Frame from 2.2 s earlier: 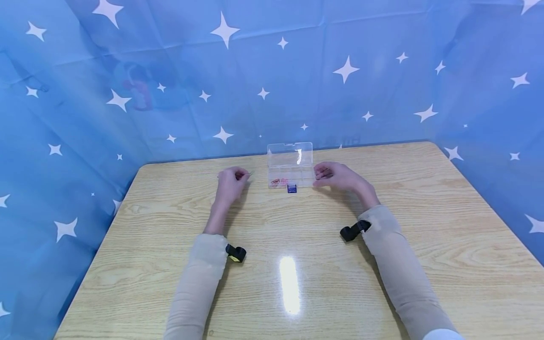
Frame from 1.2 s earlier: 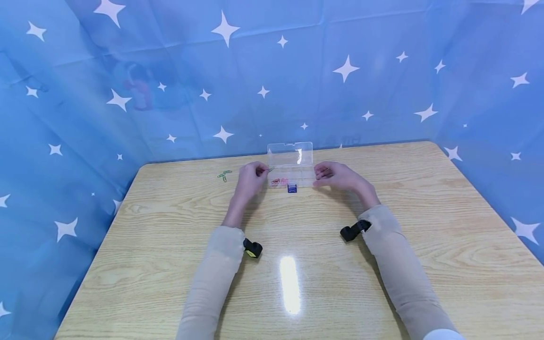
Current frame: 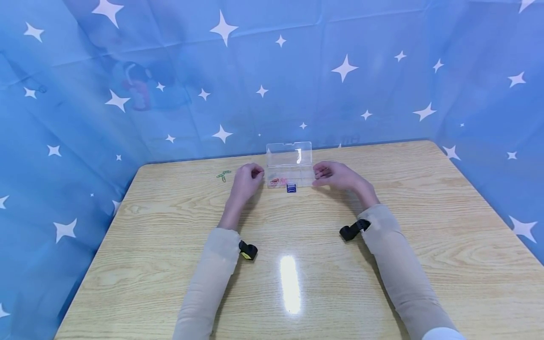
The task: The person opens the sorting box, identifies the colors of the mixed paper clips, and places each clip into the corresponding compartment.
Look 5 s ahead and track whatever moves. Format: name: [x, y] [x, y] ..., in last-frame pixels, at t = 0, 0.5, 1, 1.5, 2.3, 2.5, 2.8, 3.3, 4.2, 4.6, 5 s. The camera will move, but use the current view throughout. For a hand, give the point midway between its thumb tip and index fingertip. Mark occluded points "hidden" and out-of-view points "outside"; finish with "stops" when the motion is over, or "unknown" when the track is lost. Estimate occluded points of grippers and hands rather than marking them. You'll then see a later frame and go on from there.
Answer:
green paper clip: [224, 178] hidden hidden hidden [213, 180] [215, 180] [215, 180] [220, 180] [243, 173] [254, 171] [262, 170]
left hand: [270, 172] [253, 174] [236, 175] [228, 177] [218, 178] [218, 179] [217, 181] [222, 181] [247, 174] [257, 172] [266, 171]

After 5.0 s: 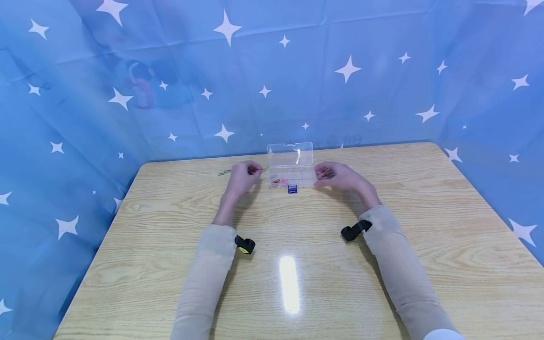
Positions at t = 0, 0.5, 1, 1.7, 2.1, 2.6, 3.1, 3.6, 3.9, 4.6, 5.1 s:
green paper clip: [264, 170] [273, 168] [277, 174] stops
green paper clip: [221, 174] [221, 174] [221, 174] [221, 174] [221, 174] [221, 174] [221, 174] [222, 173] [222, 174] [227, 176] [241, 173]
left hand: [268, 171] [276, 169] [277, 170] [264, 171] [253, 172] [239, 174] [224, 174] [224, 174] [225, 175] [229, 176] [244, 174]

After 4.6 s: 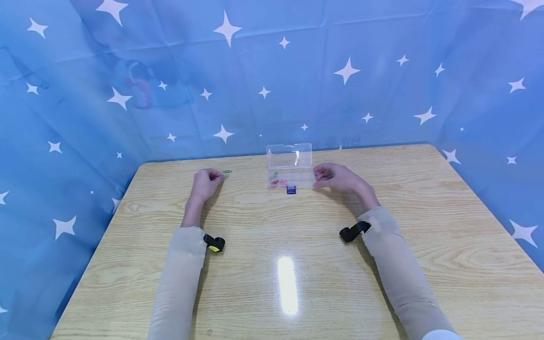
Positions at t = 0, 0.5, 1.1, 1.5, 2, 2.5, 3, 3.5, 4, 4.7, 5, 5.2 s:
green paper clip: [226, 177] [240, 174] [256, 173] [266, 172] [274, 171] [274, 176] hidden hidden hidden hidden hidden hidden
left hand: [228, 176] [243, 174] [258, 174] [268, 172] [276, 171] [276, 171] [267, 169] [250, 169] [234, 171] stops

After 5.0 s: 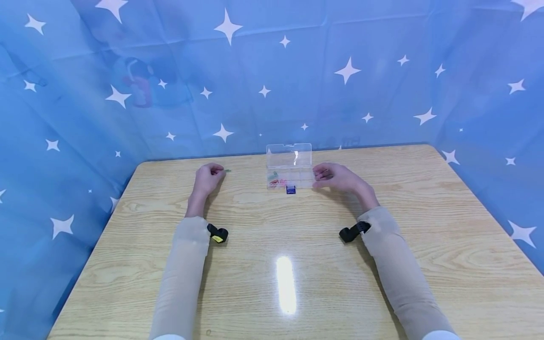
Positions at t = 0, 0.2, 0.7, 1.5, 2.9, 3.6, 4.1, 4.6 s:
green paper clip: [227, 170] [227, 170] [229, 172] [232, 171] [266, 170] [272, 174] hidden hidden
left hand: [230, 170] [231, 172] [231, 173] [234, 172] [268, 171] [275, 172] [275, 173] [270, 173]

